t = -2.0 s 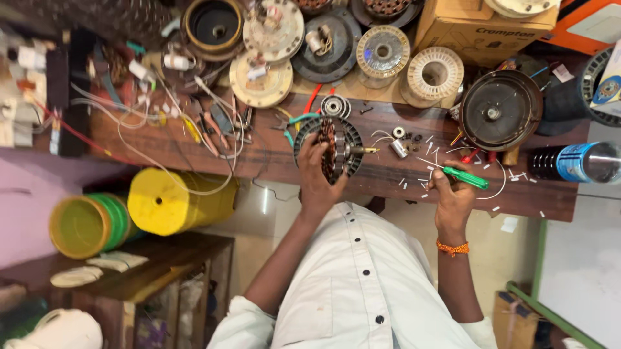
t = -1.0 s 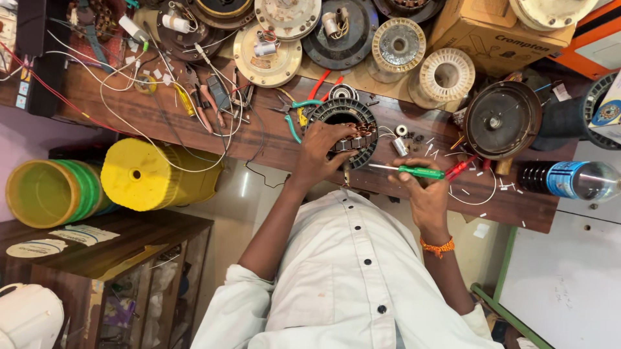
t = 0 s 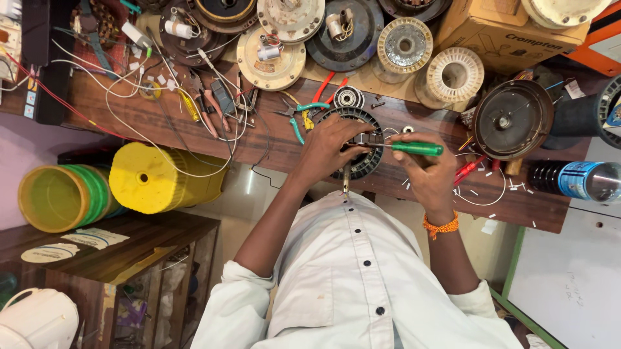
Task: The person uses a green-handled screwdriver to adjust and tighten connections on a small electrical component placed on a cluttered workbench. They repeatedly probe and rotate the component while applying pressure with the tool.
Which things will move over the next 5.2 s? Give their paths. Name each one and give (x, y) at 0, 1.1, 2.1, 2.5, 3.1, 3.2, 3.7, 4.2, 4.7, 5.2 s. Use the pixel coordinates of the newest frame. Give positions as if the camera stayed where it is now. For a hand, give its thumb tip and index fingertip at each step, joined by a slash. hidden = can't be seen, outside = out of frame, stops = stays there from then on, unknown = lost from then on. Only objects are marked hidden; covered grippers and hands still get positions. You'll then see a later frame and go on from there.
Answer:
green-handled screwdriver: (409, 147) (416, 139) (413, 132) (416, 129) (431, 133) (427, 133) (409, 129) (396, 141) (408, 129) (414, 137)
copper-wound fan stator with shaft: (355, 142) (358, 132) (358, 129) (358, 129) (354, 133) (353, 133) (353, 135) (356, 134) stops
left hand: (369, 154)/(371, 127) (368, 137)/(374, 117) (366, 137)/(371, 117) (364, 135)/(371, 115) (351, 139)/(353, 119) (349, 140)/(352, 120) (357, 144)/(358, 122) (363, 129)/(361, 110) (364, 130)/(362, 109) (363, 134)/(362, 115)
right hand: (395, 152)/(405, 138) (397, 128)/(393, 124) (391, 130)/(393, 127) (397, 128)/(398, 123) (420, 130)/(415, 124) (417, 129)/(411, 125) (388, 129)/(389, 122) (375, 128)/(378, 124) (386, 125)/(388, 120) (390, 133)/(391, 129)

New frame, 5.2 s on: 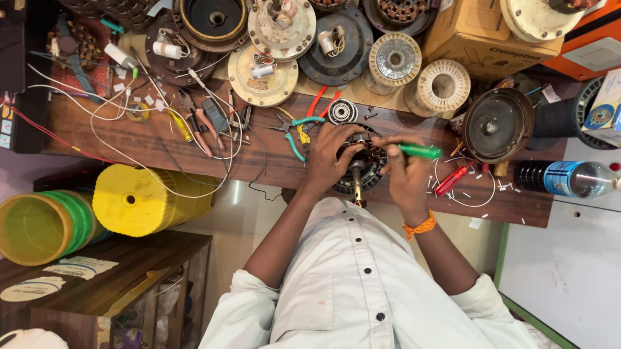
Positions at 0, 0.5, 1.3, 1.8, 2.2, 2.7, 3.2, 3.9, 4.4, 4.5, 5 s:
green-handled screwdriver: (411, 149) (432, 141) (419, 156) (407, 143) (398, 144) (411, 152) (412, 142) (422, 148) (427, 147) (429, 145) (419, 139)
left hand: (361, 147)/(359, 129) (372, 153)/(370, 127) (359, 159)/(356, 138) (363, 153)/(367, 129) (364, 145)/(367, 124) (366, 149)/(368, 127) (366, 146)/(368, 126) (367, 152)/(369, 132) (357, 144)/(359, 123) (352, 144)/(354, 124) (350, 147)/(351, 127)
right hand: (389, 147)/(388, 142) (416, 137)/(411, 136) (402, 152)/(399, 148) (386, 140)/(385, 136) (379, 135)/(377, 133) (392, 141)/(391, 136) (391, 140)/(389, 137) (406, 145)/(404, 136) (418, 140)/(407, 136) (423, 138)/(411, 134) (409, 132)/(399, 127)

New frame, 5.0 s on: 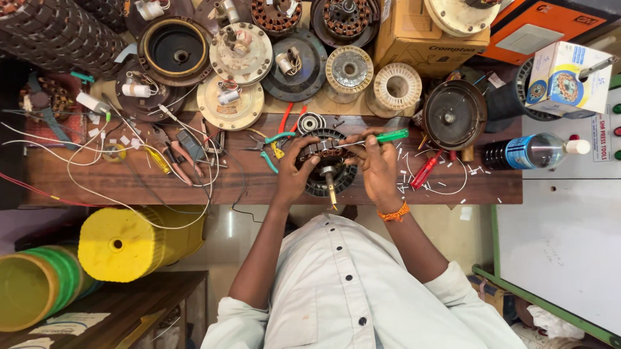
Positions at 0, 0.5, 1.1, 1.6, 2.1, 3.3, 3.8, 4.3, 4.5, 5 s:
green-handled screwdriver: (381, 139) (395, 135) (394, 145) (380, 150) (363, 144) (378, 137) (387, 148) (395, 146) (392, 147) (378, 146)
left hand: (321, 156)/(319, 138) (335, 156)/(325, 138) (338, 155)/(325, 138) (340, 163)/(329, 141) (343, 160)/(337, 140) (344, 151)/(338, 132) (344, 153)/(338, 134) (334, 164)/(331, 144) (330, 166)/(327, 145) (332, 164)/(330, 139)
right hand: (371, 134)/(363, 131) (385, 133)/(378, 131) (372, 148)/(374, 140) (358, 152)/(361, 143) (342, 147)/(349, 140) (357, 139)/(362, 135) (369, 146)/(373, 142) (378, 145)/(379, 141) (373, 146)/(374, 143) (358, 147)/(361, 142)

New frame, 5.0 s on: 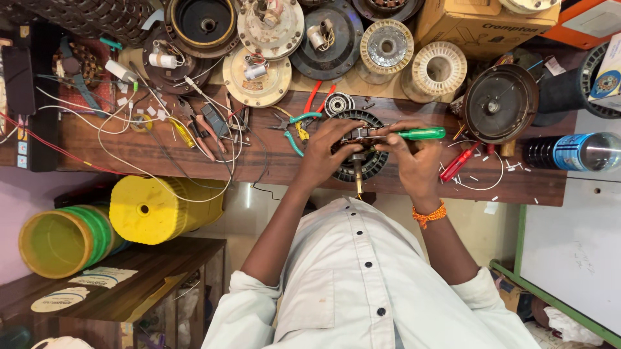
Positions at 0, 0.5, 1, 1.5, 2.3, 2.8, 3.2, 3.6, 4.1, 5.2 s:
green-handled screwdriver: (412, 135) (405, 144) (410, 134) (412, 129) (417, 151) (422, 139) (401, 137) (399, 148) (405, 142) (424, 134)
left hand: (360, 149)/(360, 122) (369, 141)/(367, 118) (371, 139)/(368, 118) (370, 138)/(367, 117) (369, 146)/(367, 126) (355, 148)/(352, 129) (356, 151)/(357, 128) (362, 144)/(365, 125) (365, 140)/(368, 122) (353, 140)/(357, 121)
right hand: (390, 134)/(394, 128) (386, 136)/(386, 129) (389, 132)/(388, 125) (391, 129)/(392, 122) (395, 146)/(397, 138) (407, 138)/(402, 132) (382, 138)/(382, 130) (379, 141)/(380, 135) (386, 139)/(387, 132) (410, 131)/(405, 126)

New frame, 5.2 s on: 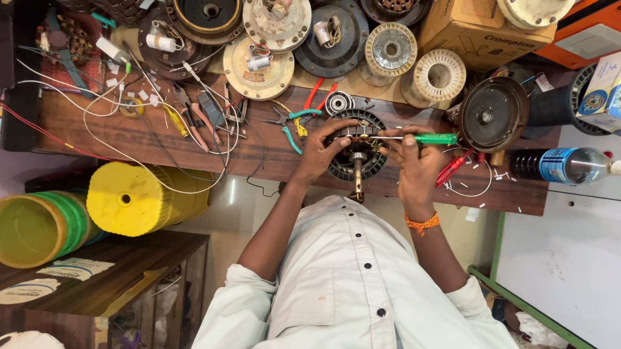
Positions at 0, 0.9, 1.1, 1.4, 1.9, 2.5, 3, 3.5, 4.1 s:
green-handled screwdriver: (423, 139) (418, 137) (409, 163) (427, 165) (428, 181) (457, 180) (419, 178) (394, 184) (387, 185)
copper-wound fan stator with shaft: (356, 137) (359, 142) (357, 147) (355, 159) (354, 161) (354, 157) (354, 158) (348, 162) (353, 168)
left hand: (353, 139)/(358, 121) (365, 145)/(370, 125) (362, 153)/(361, 117) (356, 166)/(351, 124) (353, 185)/(350, 146) (342, 177)/(349, 151) (354, 183)/(355, 159) (345, 178)/(357, 152) (356, 187)/(356, 156)
right hand: (410, 135)/(405, 129) (395, 138)/(391, 131) (390, 157)/(387, 150) (413, 163)/(404, 158) (412, 179)/(410, 172) (443, 173)/(442, 163) (418, 180)/(416, 163) (389, 184)/(386, 169) (381, 187)/(374, 168)

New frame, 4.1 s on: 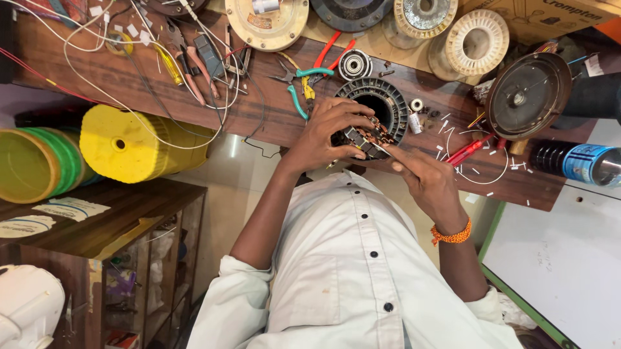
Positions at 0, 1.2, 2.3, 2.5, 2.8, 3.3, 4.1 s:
green-handled screwdriver: (400, 162) (399, 158) (432, 160) (430, 160) (416, 158) (403, 160) (397, 155)
copper-wound fan stator with shaft: (364, 139) (370, 137) (364, 116) (361, 116) (358, 135) stops
left hand: (364, 160)/(370, 125) (371, 156)/(375, 121) (380, 127)/(345, 83) (366, 129)/(356, 81) (357, 143)/(363, 110) (358, 145)/(361, 121) (363, 142)/(365, 117)
right hand: (392, 163)/(388, 142) (396, 165)/(394, 145) (422, 160)/(410, 157) (424, 163)/(417, 152) (399, 158)/(404, 141) (389, 158)/(393, 141) (389, 155)/(394, 140)

